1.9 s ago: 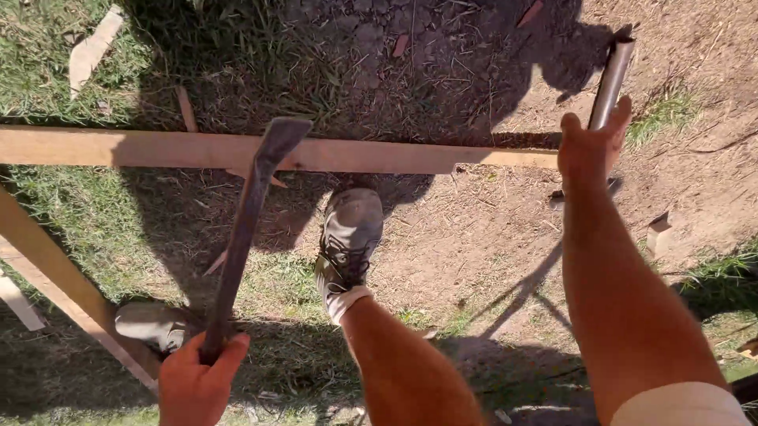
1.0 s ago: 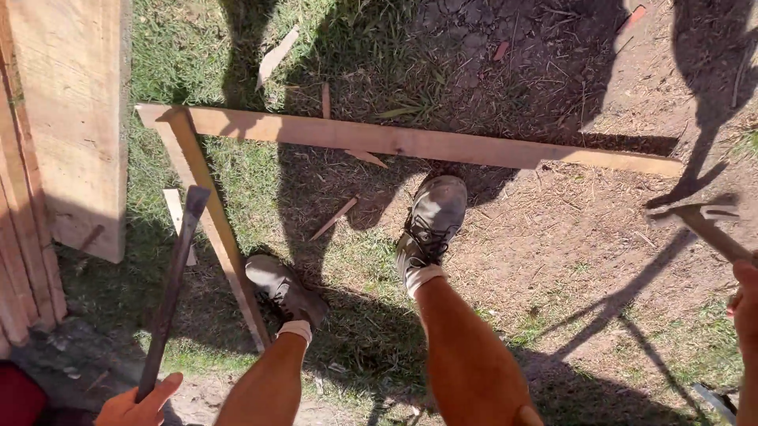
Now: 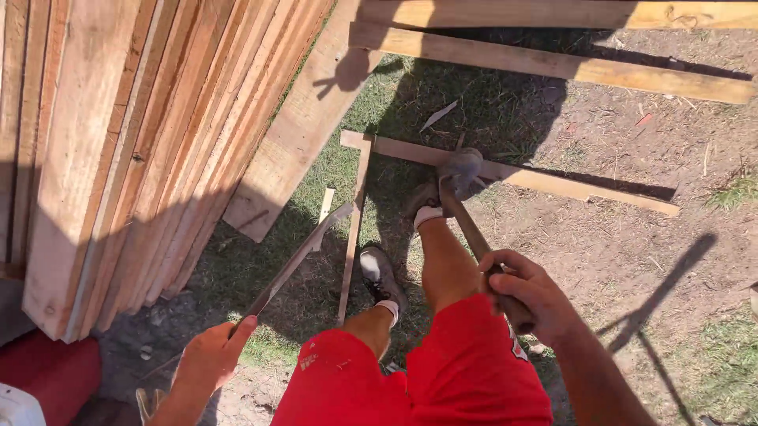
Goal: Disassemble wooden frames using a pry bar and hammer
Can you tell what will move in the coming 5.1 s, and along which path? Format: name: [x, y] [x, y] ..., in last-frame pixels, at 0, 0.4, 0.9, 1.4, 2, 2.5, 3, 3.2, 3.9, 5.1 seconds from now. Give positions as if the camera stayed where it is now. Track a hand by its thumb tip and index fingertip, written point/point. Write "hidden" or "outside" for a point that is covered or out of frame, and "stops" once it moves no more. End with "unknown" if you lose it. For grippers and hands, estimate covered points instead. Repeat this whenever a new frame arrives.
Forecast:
steel pry bar: [258, 305] [281, 247] [322, 216] [261, 80] [219, 155] [248, 159] [301, 158] [323, 163] [317, 162] [319, 146]
claw hammer: [476, 243] [540, 232] [563, 236] [453, 259] [461, 245] [555, 252] [509, 261] [482, 249] [457, 247] [436, 217]
left hand: [258, 316]/[243, 349] [278, 251]/[258, 265] [302, 230]/[287, 235] [243, 172]/[237, 170] [244, 143]/[232, 137] [252, 175]/[245, 179] [281, 164]/[270, 170] [314, 166]/[300, 168] [313, 160]/[293, 162] [321, 147]/[299, 150]
right hand: [505, 281]/[492, 271] [532, 278]/[537, 266] [536, 248]/[538, 254] [424, 273]/[432, 278] [437, 264]/[444, 267] [545, 261]/[536, 275] [503, 272]/[485, 275] [468, 258]/[464, 260] [452, 245]/[449, 249] [444, 217]/[429, 213]

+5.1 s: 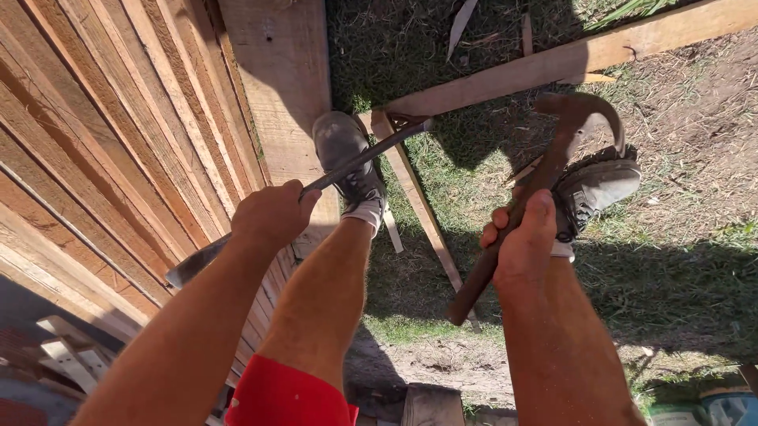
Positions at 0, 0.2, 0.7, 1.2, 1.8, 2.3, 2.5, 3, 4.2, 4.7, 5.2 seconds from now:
steel pry bar: [314, 187] [315, 192] [324, 197] [331, 205] [349, 194] [376, 216] [426, 236] [343, 205] [329, 207] [335, 215] [329, 200]
claw hammer: [529, 199] [484, 193] [453, 204] [442, 202] [447, 217] [474, 219] [490, 226] [501, 231] [461, 175] [533, 180] [464, 183]
left hand: [315, 193]/[296, 204] [315, 195]/[295, 209] [324, 203]/[305, 218] [330, 206]/[312, 222] [348, 206]/[331, 218] [375, 256]/[380, 219] [437, 272]/[430, 240] [314, 232]/[306, 268] [304, 230]/[290, 267] [307, 234]/[295, 270] [303, 228]/[288, 264]
right hand: [543, 197]/[514, 194] [483, 191]/[460, 197] [468, 198]/[442, 206] [456, 180]/[433, 197] [458, 187]/[435, 211] [480, 186]/[459, 213] [491, 193]/[473, 221] [506, 197]/[483, 224] [473, 162]/[452, 182] [534, 171]/[501, 182] [471, 178]/[450, 198]

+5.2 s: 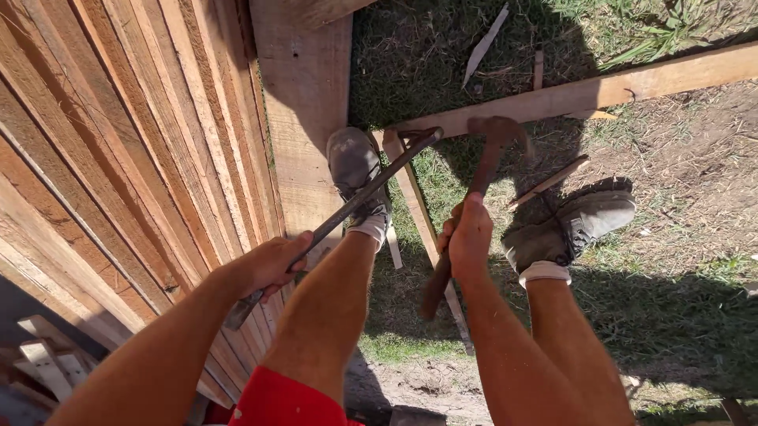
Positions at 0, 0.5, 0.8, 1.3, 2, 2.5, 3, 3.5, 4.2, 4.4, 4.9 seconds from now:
steel pry bar: [340, 215] [342, 224] [364, 225] [369, 235] [378, 245] [353, 230] [356, 233] [355, 229] [358, 233] [365, 235] [381, 243]
claw hammer: [470, 207] [401, 234] [490, 222] [521, 261] [504, 267] [611, 210] [461, 208] [510, 180] [487, 216] [511, 216] [503, 204]
left hand: [313, 241]/[296, 276] [321, 245]/[307, 283] [338, 241]/[333, 282] [345, 271]/[357, 247] [357, 272]/[364, 250] [319, 257]/[334, 236] [325, 264]/[340, 243] [321, 264]/[339, 244] [328, 270]/[330, 261] [332, 275]/[334, 266] [355, 285]/[359, 266]
right hand: [477, 203]/[457, 220] [409, 215]/[396, 241] [495, 201]/[471, 221] [526, 242]/[503, 260] [510, 248]/[490, 264] [621, 192]/[594, 205] [469, 184]/[458, 198] [515, 162]/[504, 174] [487, 201]/[480, 211] [495, 205]/[521, 188] [381, 215]/[383, 221]

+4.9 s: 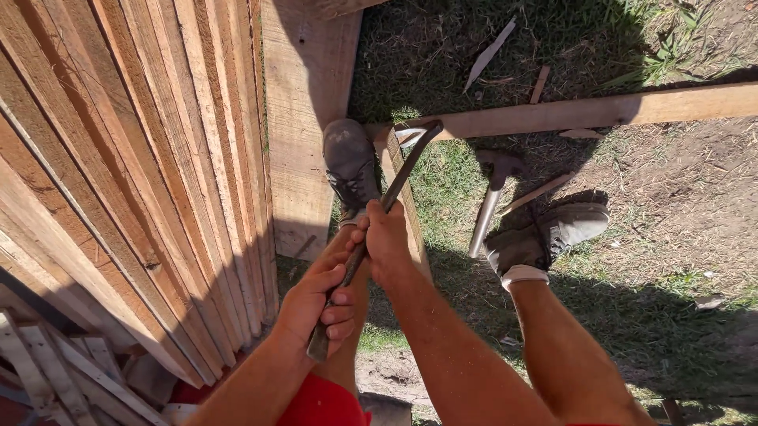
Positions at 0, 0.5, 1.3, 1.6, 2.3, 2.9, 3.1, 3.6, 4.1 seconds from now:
steel pry bar: [373, 231] [368, 229] [364, 233] [376, 239] [352, 231] [359, 230] [366, 235] [372, 244] [366, 220]
left hand: [345, 269]/[350, 252] [335, 259]/[345, 245] [330, 260]/[339, 287] [342, 277]/[359, 302] [312, 257]/[316, 284] [321, 267]/[327, 289] [326, 271]/[333, 293] [337, 283]/[349, 304] [354, 272]/[357, 289]
right hand: [374, 204]/[376, 210] [369, 202]/[375, 204] [375, 202]/[364, 207] [377, 213]/[368, 217] [355, 210]/[356, 219] [368, 216]/[346, 227] [368, 215]/[352, 245] [370, 225]/[362, 244] [360, 217]/[355, 232]

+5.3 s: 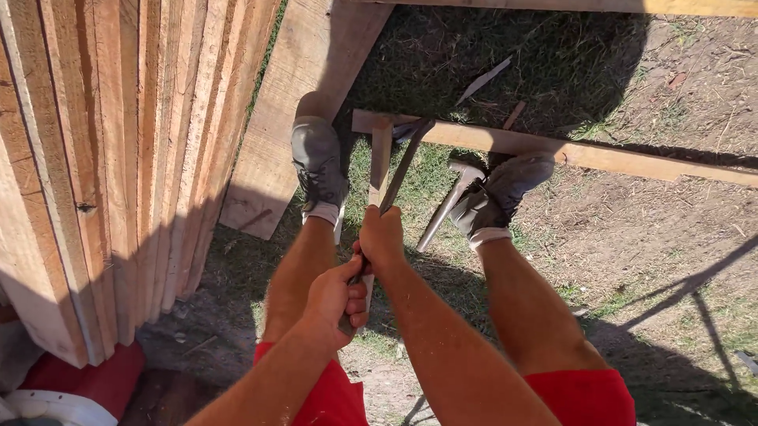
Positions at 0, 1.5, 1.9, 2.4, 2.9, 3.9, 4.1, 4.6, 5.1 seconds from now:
steel pry bar: [384, 213] [406, 211] [399, 216] [398, 211] [413, 215] [384, 207] [374, 204] [371, 204] [389, 210]
left hand: [361, 257]/[364, 271] [390, 253]/[404, 265] [381, 249]/[393, 263] [377, 250]/[375, 269] [394, 260]/[402, 275] [361, 235]/[364, 262] [351, 234]/[352, 261] [346, 237]/[349, 260] [373, 242]/[376, 257]
right hand: [377, 208]/[377, 217] [385, 217]/[387, 233] [377, 213]/[380, 229] [394, 203]/[386, 205] [401, 207]/[396, 215] [373, 193]/[369, 202] [363, 189]/[363, 198] [363, 191]/[365, 200] [375, 197]/[378, 205]

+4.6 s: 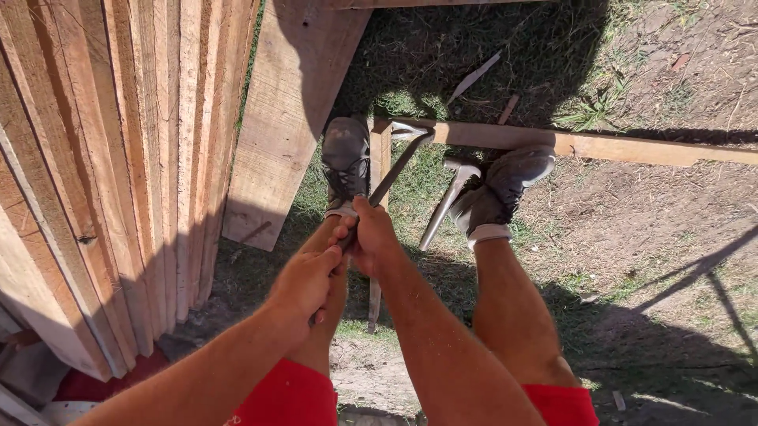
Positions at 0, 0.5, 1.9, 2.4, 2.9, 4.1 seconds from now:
steel pry bar: [365, 215] [383, 221] [382, 208] [381, 218] [374, 218] [632, 186]
left hand: [340, 254]/[344, 277] [368, 258]/[372, 273] [354, 245]/[368, 267] [366, 240]/[363, 253] [356, 236]/[356, 255] [629, 304]/[611, 308]
right hand: [358, 202]/[361, 210] [369, 207]/[374, 214] [362, 204]/[366, 216] [356, 218]/[370, 210] [365, 233]/[378, 224] [614, 193]/[585, 204]

